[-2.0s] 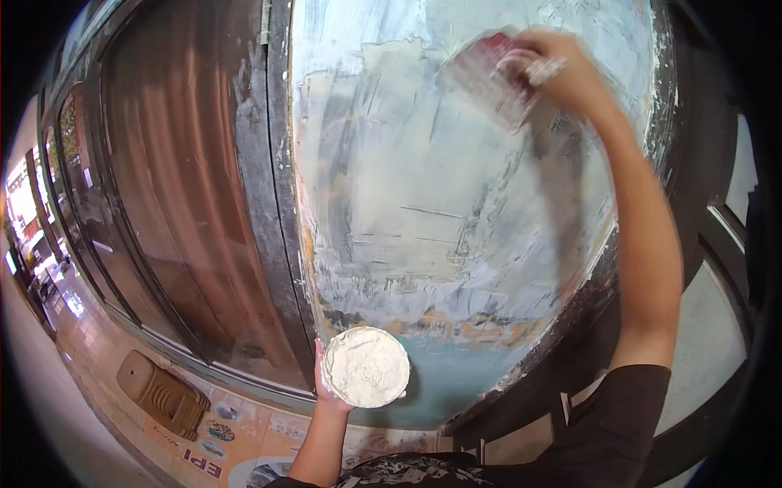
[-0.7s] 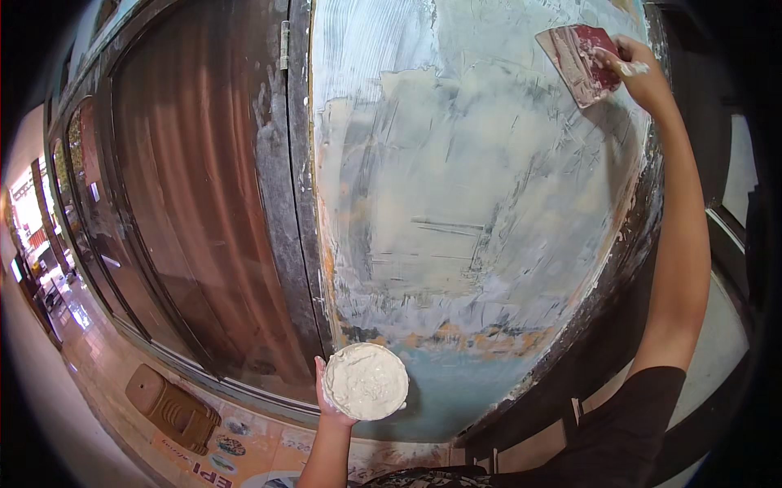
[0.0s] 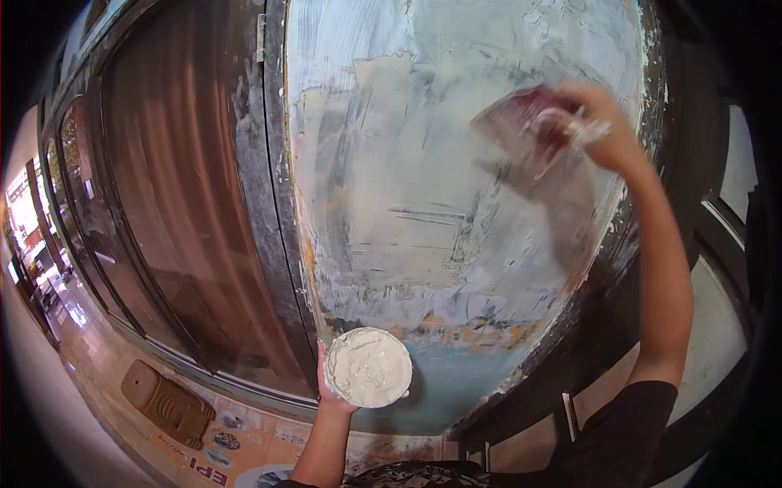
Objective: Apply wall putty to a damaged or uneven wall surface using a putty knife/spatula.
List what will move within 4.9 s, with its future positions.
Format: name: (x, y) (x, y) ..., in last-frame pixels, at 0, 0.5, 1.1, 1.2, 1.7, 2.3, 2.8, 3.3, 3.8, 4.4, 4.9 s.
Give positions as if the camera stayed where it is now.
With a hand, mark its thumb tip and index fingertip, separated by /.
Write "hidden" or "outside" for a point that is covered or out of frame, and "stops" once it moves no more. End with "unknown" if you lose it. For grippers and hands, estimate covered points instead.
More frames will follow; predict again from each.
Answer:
red putty scraper: (523, 128) (557, 68) (529, 76) (453, 157) (473, 86) (441, 95) (526, 42) (587, 56) (537, 99) (449, 126) (376, 226)
round tub of white putty: (368, 367) (371, 363) (361, 353) (355, 352) (339, 359) (328, 362) (332, 357) (335, 361) (345, 366) (337, 371) (323, 372)
left hand: (319, 342)/(367, 332) (320, 338)/(367, 327) (302, 335)/(350, 318) (299, 333)/(347, 316) (281, 345)/(326, 325) (273, 350)/(316, 329) (277, 345)/(321, 324) (282, 346)/(326, 328) (290, 352)/(334, 336) (283, 356)/(325, 339) (265, 361)/(306, 342)
right hand: (547, 116)/(548, 107) (575, 66)/(575, 61) (551, 65)/(549, 60) (489, 130)/(487, 118) (496, 71)/(497, 67) (464, 71)/(470, 68) (539, 35)/(537, 33) (597, 54)/(596, 58) (548, 92)/(548, 85) (479, 112)/(476, 100) (404, 211)/(400, 201)

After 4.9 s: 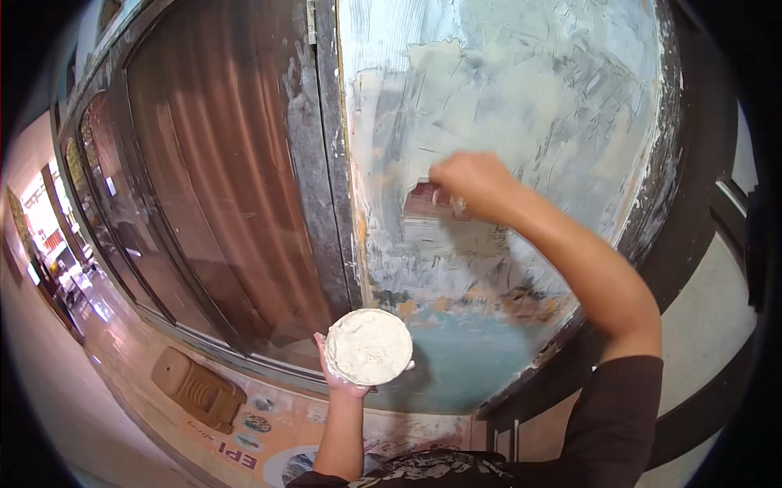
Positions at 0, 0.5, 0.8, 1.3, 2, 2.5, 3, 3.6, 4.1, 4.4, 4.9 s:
red putty scraper: (428, 201) (456, 204) (537, 108) (491, 296) (459, 379) (465, 380) (463, 384) (463, 378) (480, 366) stops
round tub of white putty: (369, 346) (369, 349) (370, 350) (408, 364) (429, 397) (444, 397) (446, 396) (446, 393) (445, 389) (445, 386) hidden
right hand: (453, 187)/(449, 178) (488, 178)/(488, 166) (557, 98)/(554, 88) (512, 287)/(505, 273) (464, 364)/(459, 358) (471, 365)/(465, 359) (469, 366)/(462, 356) (469, 362)/(460, 355) (487, 349)/(478, 337) stops

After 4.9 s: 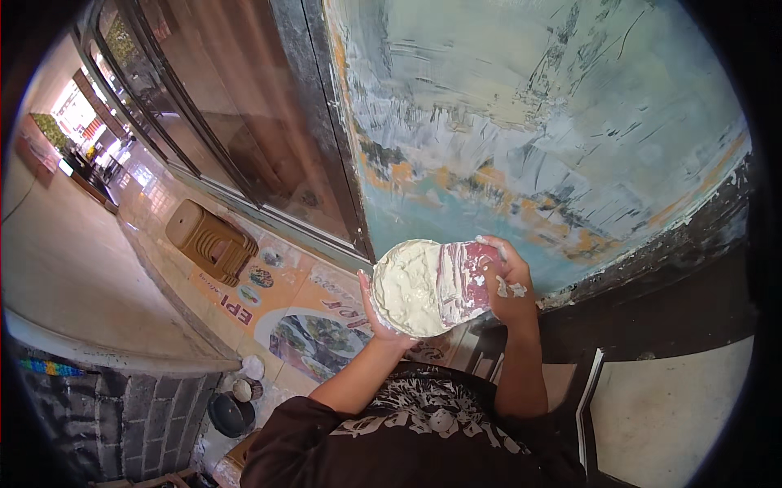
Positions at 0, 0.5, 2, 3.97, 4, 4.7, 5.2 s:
red putty scraper: (468, 281) (465, 284) (455, 296) (451, 289) (451, 288) (478, 273) (506, 275)
round tub of white putty: hidden hidden (424, 288) (426, 291) (426, 291) (434, 276) (460, 266)
right hand: (485, 260)/(480, 241) (486, 259)/(479, 243) (473, 273)/(463, 257) (464, 262)/(450, 248) (466, 260)/(452, 247) (497, 251)/(489, 232) (533, 254)/(531, 227)

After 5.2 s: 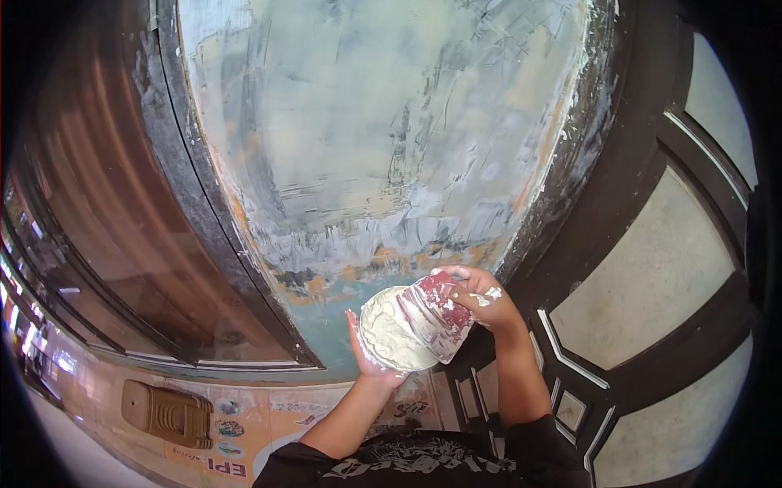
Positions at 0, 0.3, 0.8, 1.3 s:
red putty scraper: (436, 314) (457, 301) (531, 167) (574, 14)
round tub of white putty: (402, 328) (415, 324) (441, 296) (454, 292)
left hand: (349, 309)/(404, 291) (358, 302)/(414, 284) (377, 278)/(436, 255) (396, 281)/(448, 254)
right hand: (446, 289)/(433, 272) (467, 278)/(456, 261) (547, 137)/(533, 123) outside

